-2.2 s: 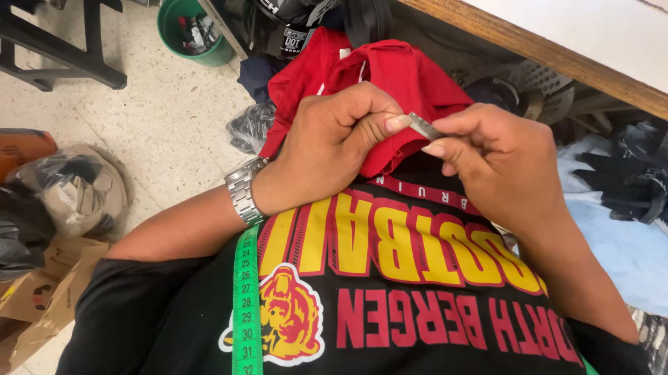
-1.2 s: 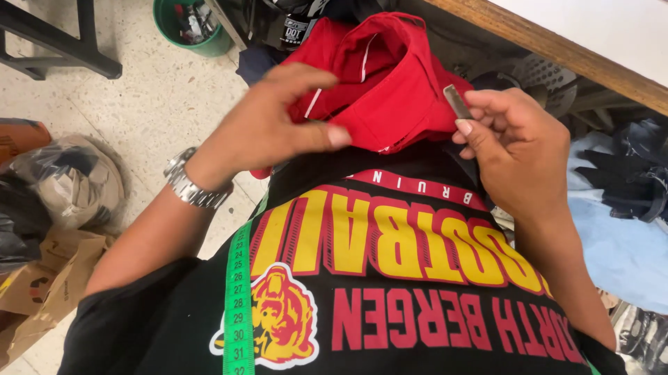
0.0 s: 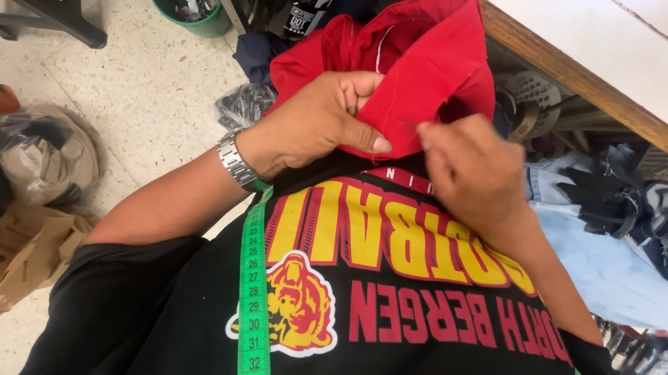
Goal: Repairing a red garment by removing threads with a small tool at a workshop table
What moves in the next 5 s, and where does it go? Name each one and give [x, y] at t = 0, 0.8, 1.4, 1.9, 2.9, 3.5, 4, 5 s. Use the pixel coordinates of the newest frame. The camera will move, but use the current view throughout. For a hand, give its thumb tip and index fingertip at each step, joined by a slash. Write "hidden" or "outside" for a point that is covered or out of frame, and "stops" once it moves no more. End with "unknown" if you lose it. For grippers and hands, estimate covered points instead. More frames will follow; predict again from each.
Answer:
red garment with white piping: [407, 83] [401, 80] [395, 82] [385, 85] [361, 81] [400, 83] [424, 107] [398, 93]
thin metal blade with red end: hidden hidden [463, 162] [425, 179] hidden hidden [536, 107] [489, 107]
left hand: [392, 153]/[411, 110] [383, 176]/[407, 133] [366, 170]/[404, 113] [372, 172]/[404, 127] [278, 25]/[283, 28] [393, 103]/[413, 78] [424, 137]/[448, 114] [408, 175]/[445, 142]
right hand: [434, 136]/[424, 133] [422, 150]/[415, 129] [422, 149]/[440, 143] [431, 154]/[420, 156] [422, 119]/[436, 80] [450, 100]/[457, 82] [482, 99]/[490, 101] [561, 132]/[545, 135]

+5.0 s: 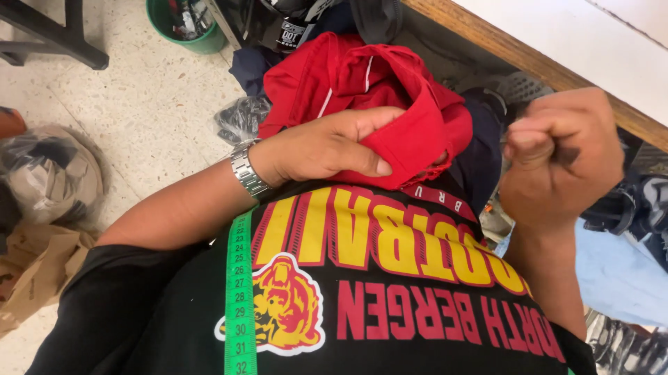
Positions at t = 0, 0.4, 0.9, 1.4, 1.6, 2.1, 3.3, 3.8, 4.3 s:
red garment with white piping: [376, 94] [352, 87] [348, 95] [381, 106] [385, 109] [360, 91] [368, 94] [381, 103] [385, 107]
thin metal blade with red end: [466, 104] [446, 105] [474, 144] [445, 177] [476, 181] [414, 188] [451, 225] [467, 146] [429, 179]
left hand: [389, 172]/[425, 139] [389, 169]/[395, 150] [320, 49]/[299, 13] [373, 127]/[371, 85] [384, 140]/[380, 109] [403, 161]/[405, 156] [407, 163]/[403, 158] [410, 182]/[413, 165] [405, 199]/[413, 177]
right hand: [530, 123]/[519, 127] [406, 127]/[416, 115] [431, 128]/[443, 126] [407, 171]/[430, 166] [438, 168]/[448, 157] [427, 149]/[418, 150] [433, 182]/[428, 195] [471, 151]/[463, 125] [450, 187]/[442, 170]

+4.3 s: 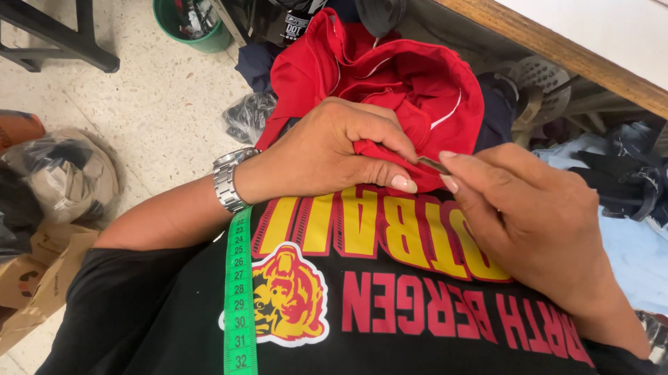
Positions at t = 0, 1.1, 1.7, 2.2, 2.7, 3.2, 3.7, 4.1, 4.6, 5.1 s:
red garment with white piping: [386, 92] [378, 91] [373, 92] [373, 91] [373, 91] [374, 91] [376, 91] [379, 91] [382, 95] [376, 94]
thin metal blade with red end: [434, 166] [427, 173] [425, 177] [425, 177] [424, 174] [424, 173] [418, 174] [420, 179] [417, 184] [476, 188]
left hand: [410, 186]/[417, 164] [411, 190]/[418, 174] [409, 192]/[412, 180] [408, 190]/[413, 178] [410, 188]/[414, 175] [413, 189]/[418, 177] [414, 192]/[416, 179] [414, 198]/[415, 182] [415, 208]/[413, 189] [411, 184]/[412, 172]
right hand: [456, 174]/[448, 156] [451, 184]/[442, 166] [449, 189]/[440, 168] [452, 187]/[439, 168] [467, 177]/[441, 174] [466, 180]/[444, 169] [461, 174]/[434, 173] [455, 195]/[430, 184] [448, 213]/[436, 189] [456, 210]/[449, 181]

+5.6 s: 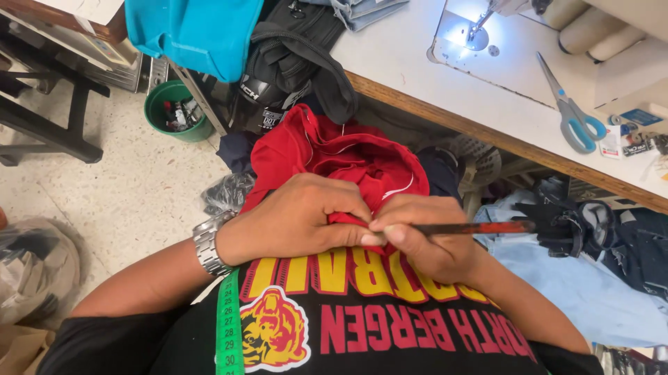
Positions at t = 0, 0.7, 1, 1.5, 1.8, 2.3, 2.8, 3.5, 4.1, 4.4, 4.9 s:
red garment with white piping: [339, 165] [339, 169] [338, 169] [339, 170] [340, 171] [340, 170] [340, 168] [340, 174] [339, 173] [331, 176] [331, 177]
thin metal blade with red end: [457, 228] [447, 253] [438, 250] [438, 254] [444, 261] [442, 256] [438, 241] [448, 251] [462, 240] [458, 241] [456, 243]
left hand: [375, 243]/[374, 234] [364, 252]/[363, 244] [361, 250]/[361, 245] [363, 248]/[359, 242] [360, 247]/[362, 242] [362, 250]/[356, 246] [353, 250]/[355, 222] [364, 267]/[362, 250] [377, 242]/[373, 241] [373, 233]/[359, 236] [372, 235]/[357, 237]
right hand: [391, 229]/[371, 225] [395, 246]/[370, 238] [385, 242]/[361, 239] [377, 239]/[365, 238] [384, 242]/[369, 242] [381, 242]/[364, 243] [385, 233]/[370, 240] [381, 242]/[373, 253] [389, 232]/[390, 259] stops

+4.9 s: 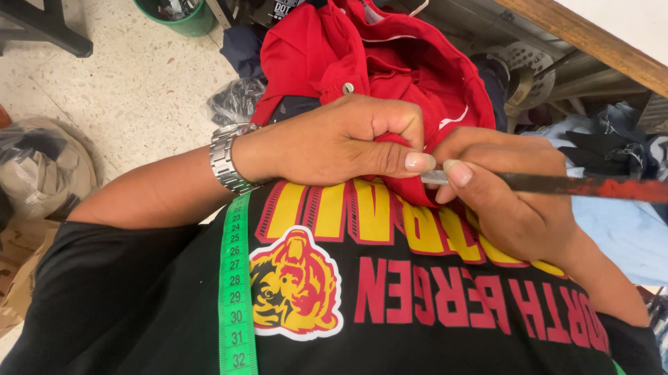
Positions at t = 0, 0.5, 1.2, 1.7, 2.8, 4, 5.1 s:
red garment with white piping: [374, 78] [376, 80] [369, 78] [392, 76] [397, 76] [392, 34] [388, 55]
thin metal blade with red end: [545, 184] [548, 207] [547, 244] [547, 261] [544, 256] [557, 194] [495, 177]
left hand: [424, 165]/[400, 165] [424, 167]/[404, 168] [425, 170]/[404, 170] [426, 178]/[404, 176] [418, 189]/[412, 181] [443, 136]/[443, 141] [394, 170]/[405, 152]
right hand: [451, 165]/[439, 199] [459, 199]/[467, 209] [459, 239]/[457, 230] [460, 269]/[457, 239] [457, 256]/[446, 241] [470, 158]/[466, 166] [418, 162]/[419, 172]

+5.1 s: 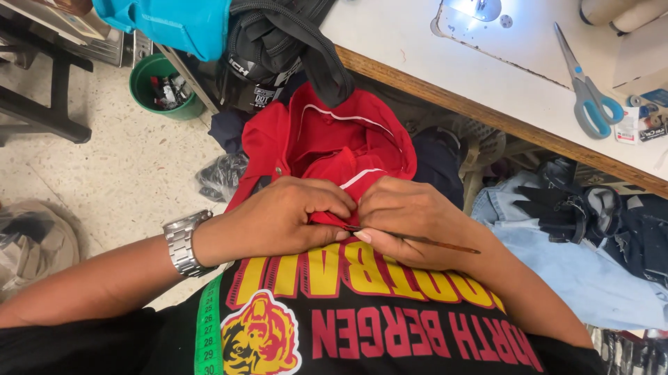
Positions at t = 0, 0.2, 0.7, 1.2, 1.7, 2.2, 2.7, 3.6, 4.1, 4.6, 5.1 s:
red garment with white piping: [329, 151] [327, 153] [309, 156] [310, 159] [310, 161] [312, 160] [311, 159] [318, 157] [316, 161] [318, 161] [320, 151]
thin metal blade with red end: [417, 239] [422, 237] [422, 215] [420, 228] [421, 242] [423, 241] [425, 249] [430, 229] [445, 226] [452, 254] [462, 210]
left hand: [346, 237]/[354, 221] [351, 236]/[352, 225] [352, 207]/[342, 209] [355, 207]/[342, 210] [356, 209]/[345, 211] [356, 208]/[344, 211] [355, 206]/[347, 210] [350, 230]/[349, 222] [354, 219]/[351, 218] [355, 213]/[348, 213] [338, 192]/[338, 194]
right hand: [356, 231]/[363, 238] [357, 230]/[366, 240] [372, 205]/[361, 224] [366, 210]/[363, 233] [370, 222]/[370, 245] [371, 222]/[369, 245] [373, 230]/[379, 250] [377, 222]/[388, 236] [378, 218]/[375, 234] [386, 235]/[390, 248] [412, 194]/[396, 194]

